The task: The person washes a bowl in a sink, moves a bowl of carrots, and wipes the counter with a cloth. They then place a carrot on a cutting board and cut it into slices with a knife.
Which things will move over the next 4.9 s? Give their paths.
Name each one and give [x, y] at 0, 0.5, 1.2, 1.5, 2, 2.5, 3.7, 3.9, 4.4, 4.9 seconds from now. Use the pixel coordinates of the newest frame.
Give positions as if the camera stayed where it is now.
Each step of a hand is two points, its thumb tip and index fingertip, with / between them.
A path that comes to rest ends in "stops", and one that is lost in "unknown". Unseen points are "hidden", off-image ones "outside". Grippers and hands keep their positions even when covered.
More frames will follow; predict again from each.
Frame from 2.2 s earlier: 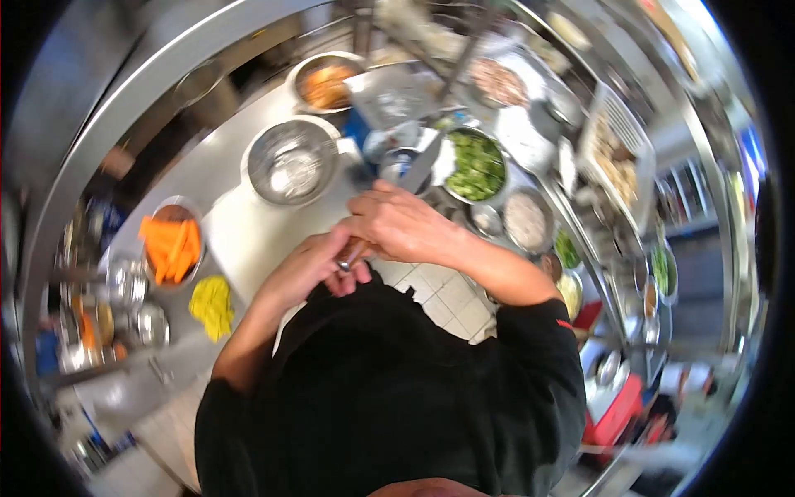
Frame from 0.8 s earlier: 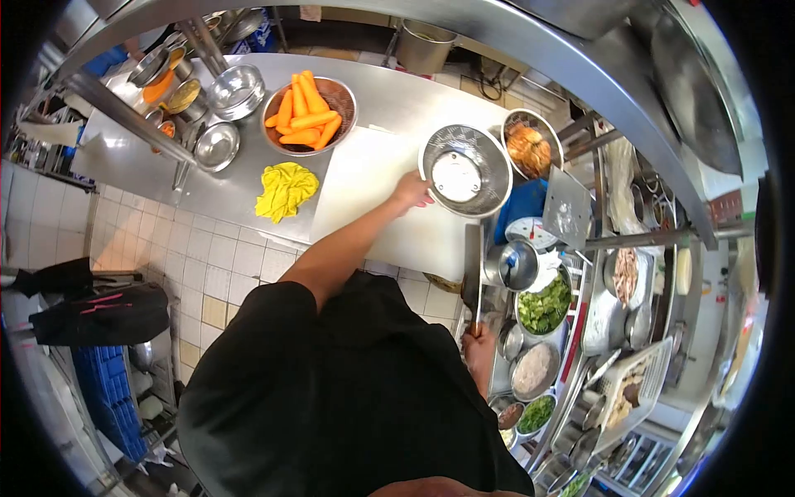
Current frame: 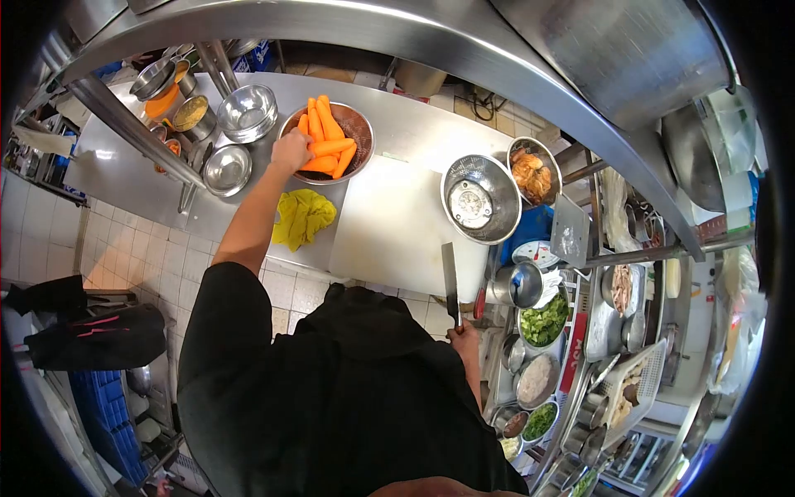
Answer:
cleaver with wooden handle: [450, 281] [445, 285] [446, 279] [448, 275] [441, 272] [431, 258] [418, 243] [414, 236] [431, 264] [422, 245]
large peeled carrot: [303, 125] [302, 134] [330, 124] [356, 186] [408, 249] stops
left hand: [311, 156]/[310, 143] [298, 112]/[291, 102] [325, 114]/[319, 107] [353, 160]/[343, 163] [398, 226]/[383, 216] [416, 264]/[414, 249] stops
right hand: [452, 331]/[453, 319] [441, 334]/[448, 319] [450, 316]/[458, 309] [457, 308]/[463, 304] [448, 306]/[455, 301] [447, 291]/[450, 292] [434, 279]/[438, 279] [429, 270]/[432, 267] [446, 299]/[453, 301] [437, 279]/[441, 280]

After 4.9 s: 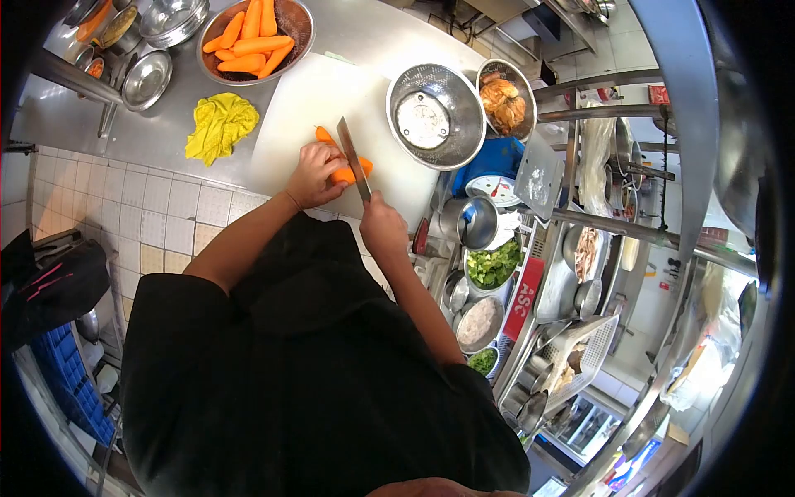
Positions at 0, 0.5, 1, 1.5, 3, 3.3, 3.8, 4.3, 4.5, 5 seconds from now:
cleaver with wooden handle: [354, 162] [348, 150] [352, 163] [360, 183] [355, 174] [349, 162] [354, 182] [350, 156] [350, 157] [352, 183]
right hand: [369, 204]/[374, 206] [356, 197]/[364, 198] [365, 206]/[371, 208] [379, 233]/[382, 234] [369, 225]/[376, 227] [354, 207]/[361, 209] [364, 233]/[372, 234] [357, 200]/[365, 200] [356, 199]/[364, 201] [364, 234]/[371, 236]

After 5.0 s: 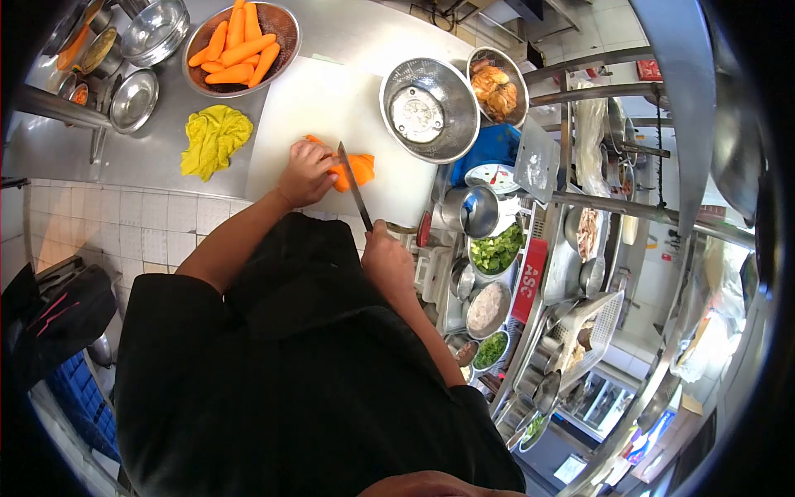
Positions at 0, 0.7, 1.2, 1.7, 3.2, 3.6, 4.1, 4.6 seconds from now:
cleaver with wooden handle: [354, 185] [351, 181] [340, 153] [346, 178] [338, 157] [342, 174] [339, 158] [339, 171]
right hand: [371, 235]/[378, 236] [367, 231]/[374, 232] [352, 197]/[358, 196] [359, 228]/[365, 229] [343, 199]/[350, 204] [354, 222]/[363, 226] [346, 199]/[355, 203] [346, 215]/[355, 218]

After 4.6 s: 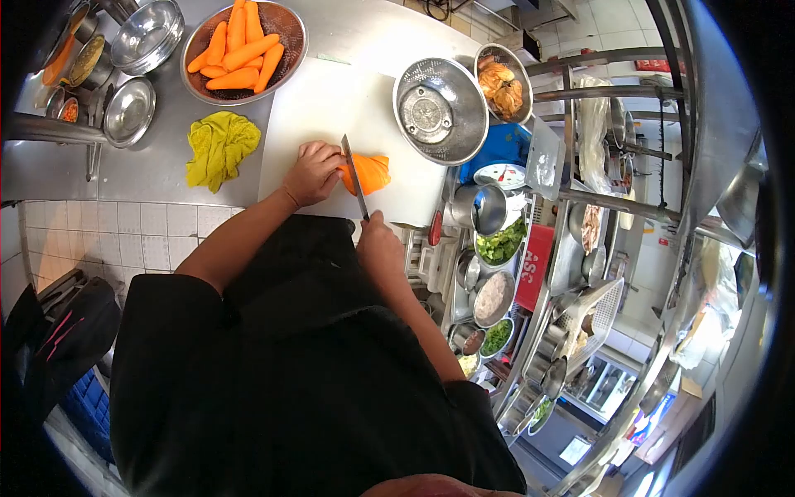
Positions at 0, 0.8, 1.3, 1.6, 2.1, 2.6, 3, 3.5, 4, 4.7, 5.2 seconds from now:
cleaver with wooden handle: [355, 178] [351, 167] [350, 166] [353, 165] [357, 186] [351, 170] [348, 155] [355, 170] [348, 160] [349, 166] [346, 158]
right hand: [365, 222]/[373, 224] [358, 209]/[366, 210] [356, 217]/[366, 218] [368, 216]/[377, 220] [371, 239]/[382, 242] [360, 217]/[369, 222] [358, 201]/[366, 200] [368, 222]/[376, 226] [358, 206]/[367, 208] [361, 214]/[369, 216] [362, 206]/[372, 209]

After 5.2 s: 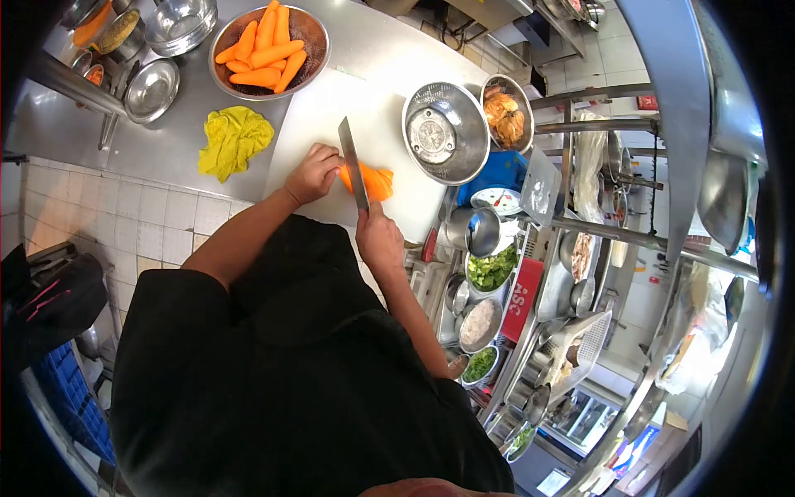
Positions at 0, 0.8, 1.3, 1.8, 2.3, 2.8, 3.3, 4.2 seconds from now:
cleaver with wooden handle: [353, 164] [348, 158] [342, 153] [348, 170] [338, 145] [342, 159] stops
right hand: [363, 212]/[372, 216] [359, 202]/[369, 205] [354, 198]/[362, 201] [362, 216]/[371, 219] [349, 188]/[359, 191] [354, 202]/[364, 205] [362, 212]/[371, 215] [355, 204]/[365, 207]

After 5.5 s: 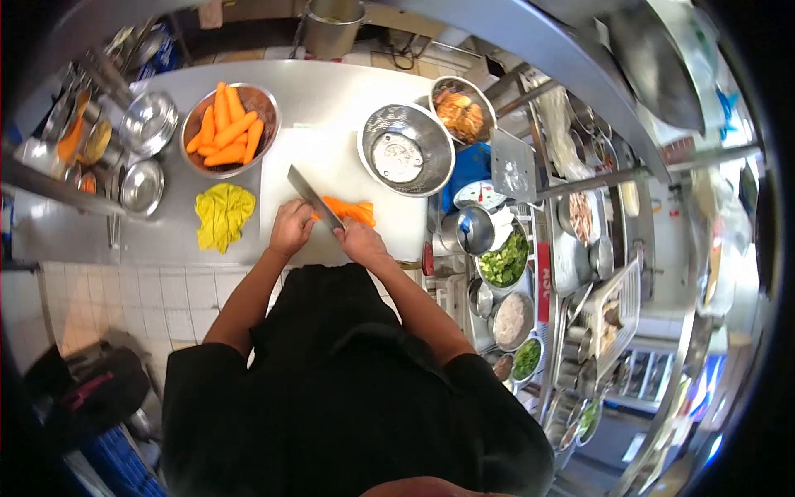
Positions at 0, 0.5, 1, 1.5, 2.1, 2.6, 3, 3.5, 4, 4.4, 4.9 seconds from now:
cleaver with wooden handle: [316, 200] [381, 203] [390, 202] [421, 226] [387, 199] stops
small carrot end piece: [314, 215] [289, 219] [431, 239] [622, 413] hidden hidden hidden hidden hidden hidden hidden
left hand: [314, 219]/[312, 211] [292, 224]/[289, 216] [428, 243]/[435, 235] [460, 268]/[465, 276] [295, 230]/[300, 224] [337, 226]/[344, 203] [361, 248]/[361, 206] [361, 239]/[363, 208] [357, 241]/[358, 211] [317, 220]/[324, 199] [327, 233]/[332, 201]
right hand: [337, 230]/[346, 228] [406, 242]/[411, 234] [429, 243]/[427, 233] [623, 413]/[622, 416] [416, 264]/[420, 257] [391, 240]/[388, 220] [375, 226]/[367, 205] [373, 218]/[370, 205] [373, 234]/[368, 212] stops

